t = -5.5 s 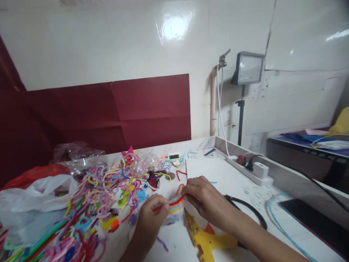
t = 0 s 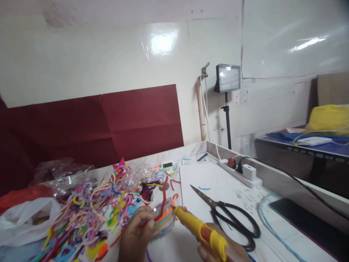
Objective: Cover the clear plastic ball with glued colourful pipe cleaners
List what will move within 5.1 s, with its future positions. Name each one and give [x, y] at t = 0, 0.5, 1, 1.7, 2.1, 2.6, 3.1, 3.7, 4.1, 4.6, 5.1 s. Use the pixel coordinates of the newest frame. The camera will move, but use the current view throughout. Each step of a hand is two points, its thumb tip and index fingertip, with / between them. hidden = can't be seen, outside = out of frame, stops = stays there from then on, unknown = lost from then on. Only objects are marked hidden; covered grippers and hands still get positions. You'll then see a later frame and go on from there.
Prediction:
clear plastic ball wrapped in colourful pipe cleaners: [163, 221] [160, 217] [161, 218] [166, 222] [166, 221] [168, 223] [172, 231] [172, 233] [166, 215] [162, 212] [165, 222]
yellow hot glue gun: hidden hidden [198, 248] [201, 259] stops
left hand: [156, 216]/[153, 223] [154, 214]/[151, 219] [152, 216]/[152, 221] [157, 222]/[157, 229] [157, 220]/[157, 227] [158, 223]/[156, 232] [160, 229]/[157, 236] [161, 232]/[160, 236] [159, 223]/[162, 215] [165, 226]/[167, 233] [160, 222]/[164, 218]

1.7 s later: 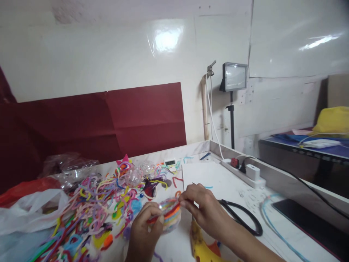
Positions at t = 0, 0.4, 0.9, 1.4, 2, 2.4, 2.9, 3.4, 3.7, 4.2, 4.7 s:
clear plastic ball wrapped in colourful pipe cleaners: [170, 215] [170, 215] [172, 217] [176, 225] [176, 226] [170, 210] [166, 207] [169, 216] [170, 222] [172, 224] [173, 227]
left hand: [161, 215]/[162, 222] [161, 214]/[161, 220] [163, 217]/[161, 225] [164, 222]/[162, 229] [165, 225]/[165, 229] [163, 217]/[166, 210] [168, 220]/[170, 227] [163, 216]/[168, 213] [165, 213]/[166, 213] [168, 216]/[167, 217] [168, 217]/[168, 219]
right hand: [182, 200]/[180, 207] [182, 202]/[179, 206] [183, 206]/[182, 205] [185, 213]/[178, 215] [186, 217]/[189, 228] [185, 211]/[179, 219] [176, 216]/[172, 223] [179, 212]/[173, 214] [180, 210]/[176, 215] [180, 209]/[178, 217] [180, 211]/[178, 221]

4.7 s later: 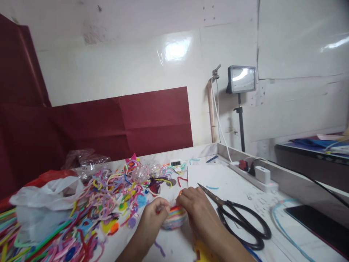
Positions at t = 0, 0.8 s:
clear plastic ball wrapped in colourful pipe cleaners: [174, 217] [167, 204]
left hand: [169, 208]/[169, 209] [161, 198]/[161, 198]
right hand: [181, 203]/[179, 211] [192, 199]/[185, 205]

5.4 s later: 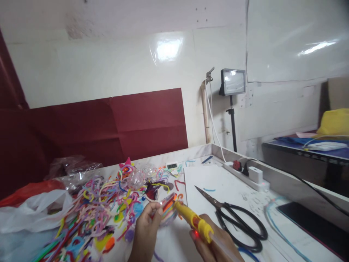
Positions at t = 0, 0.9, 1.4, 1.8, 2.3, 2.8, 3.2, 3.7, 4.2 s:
clear plastic ball wrapped in colourful pipe cleaners: [168, 209] [165, 208] [168, 207] [170, 209] [177, 221] [177, 227] [176, 226] [178, 226] [176, 221]
yellow hot glue gun: [194, 221] [199, 241] [201, 253] stops
left hand: [163, 207]/[161, 209] [159, 203]/[157, 205] [164, 211]/[166, 215] [165, 213]/[167, 218] [167, 217]/[169, 217] [171, 221]/[172, 232] [171, 218]/[173, 227] [172, 221]/[173, 229] [170, 213]/[168, 221]

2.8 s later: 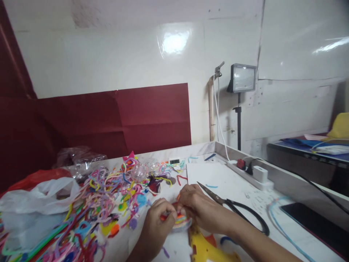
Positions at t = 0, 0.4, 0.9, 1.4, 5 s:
clear plastic ball wrapped in colourful pipe cleaners: [180, 218] [179, 217] [181, 217] [179, 212] [162, 202]
left hand: [174, 212]/[175, 222] [174, 210]/[175, 218] [175, 212]/[176, 220] [173, 205]/[171, 212] [154, 196]/[155, 203]
right hand: [185, 210]/[182, 217] [183, 206]/[177, 209] [184, 207]/[182, 215] [195, 204]/[189, 207] [200, 180]/[201, 181]

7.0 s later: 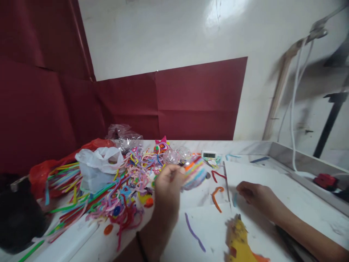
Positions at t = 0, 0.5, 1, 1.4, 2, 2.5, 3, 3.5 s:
clear plastic ball wrapped in colourful pipe cleaners: [193, 174] [156, 169] [146, 166] [139, 164] [143, 167] [171, 181] [178, 186] [179, 186]
short red pipe cleaner piece: hidden hidden hidden hidden hidden [183, 178] [187, 186] [187, 188]
left hand: [183, 170]/[182, 174] [146, 169]/[146, 170] unknown
right hand: [240, 192]/[238, 195] [196, 183]/[191, 185] [166, 190]/[159, 191] [150, 202]/[148, 197] [152, 205]/[151, 205] [185, 179]/[182, 185] [193, 187]/[188, 190] [193, 188]/[189, 193]

